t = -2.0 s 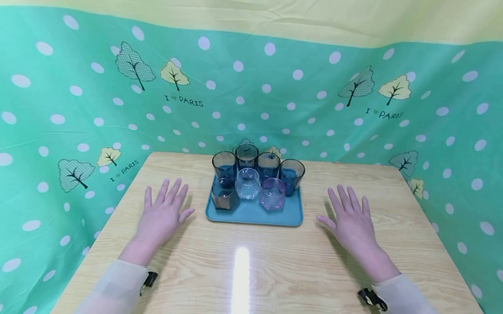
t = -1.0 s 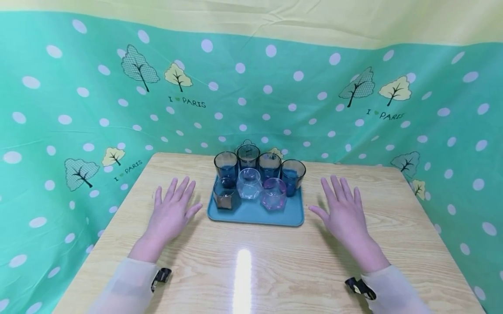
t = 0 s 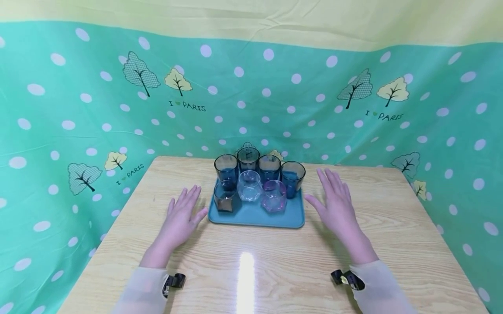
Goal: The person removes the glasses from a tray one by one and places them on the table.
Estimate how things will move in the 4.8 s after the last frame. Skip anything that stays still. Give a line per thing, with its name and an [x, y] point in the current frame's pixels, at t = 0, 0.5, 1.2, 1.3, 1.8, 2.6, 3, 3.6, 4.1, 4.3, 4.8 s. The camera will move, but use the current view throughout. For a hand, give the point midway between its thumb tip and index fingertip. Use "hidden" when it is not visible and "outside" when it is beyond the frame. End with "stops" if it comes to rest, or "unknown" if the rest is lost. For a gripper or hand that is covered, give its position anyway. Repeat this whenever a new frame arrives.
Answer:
left hand: [199, 199] [200, 200] [205, 205] [206, 206] [208, 209] stops
right hand: [311, 182] [306, 175] [299, 166] [298, 166] [295, 169] [294, 170] [292, 169] [292, 171] [292, 171] [292, 171] [297, 169]

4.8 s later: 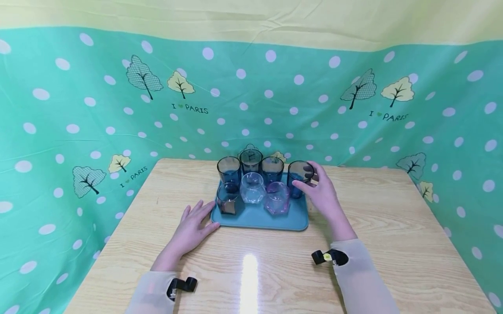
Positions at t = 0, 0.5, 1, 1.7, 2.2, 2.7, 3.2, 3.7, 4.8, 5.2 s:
dark blue glass tumbler: [299, 178] [308, 175] [318, 172] stops
right hand: [300, 170] [308, 166] [320, 163] [323, 158] [323, 158] [324, 160] [323, 160] [324, 160] [303, 151] [287, 153]

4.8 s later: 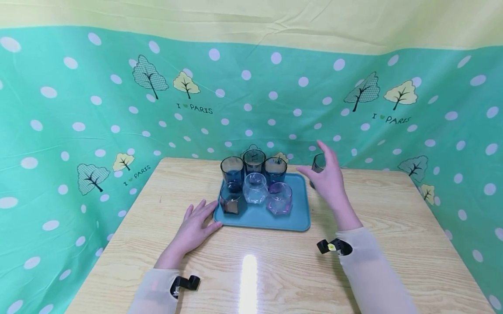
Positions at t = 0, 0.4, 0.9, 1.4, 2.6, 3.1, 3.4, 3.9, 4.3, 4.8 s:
dark blue glass tumbler: [275, 172] [275, 172] [275, 172] [275, 172] [275, 173] [277, 171] [281, 167] [293, 161] [303, 161] [321, 168]
right hand: [307, 152] [290, 154] [276, 159] [272, 163] [271, 165] [273, 164] [279, 160] [291, 152] [303, 152] [322, 157]

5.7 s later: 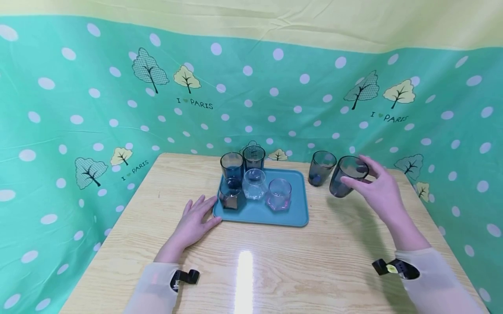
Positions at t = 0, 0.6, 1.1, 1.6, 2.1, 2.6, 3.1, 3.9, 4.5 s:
right hand: [351, 164] [360, 163] [358, 162] [354, 162] [350, 161] [351, 161] [355, 163] [337, 166] [312, 161]

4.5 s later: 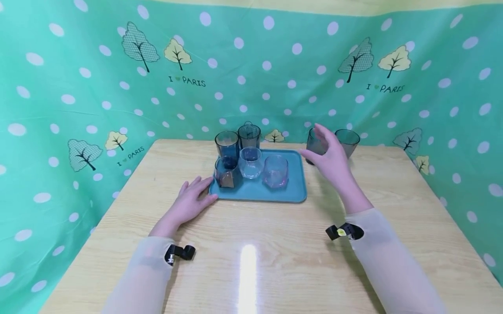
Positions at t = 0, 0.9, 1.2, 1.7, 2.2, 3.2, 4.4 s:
right hand: [307, 135] [269, 127] [265, 129] [261, 132] [254, 136] [250, 140] [247, 140]

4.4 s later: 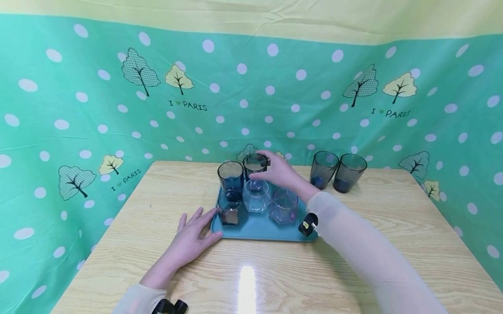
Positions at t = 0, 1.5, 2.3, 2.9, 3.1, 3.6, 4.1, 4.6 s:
dark blue glass tumbler: [255, 169] [299, 155] [337, 157] [365, 156] [372, 159] [383, 163] [390, 168] [389, 172]
right hand: [250, 163] [295, 148] [335, 147] [363, 144] [370, 146] [382, 151] [390, 155] [391, 160]

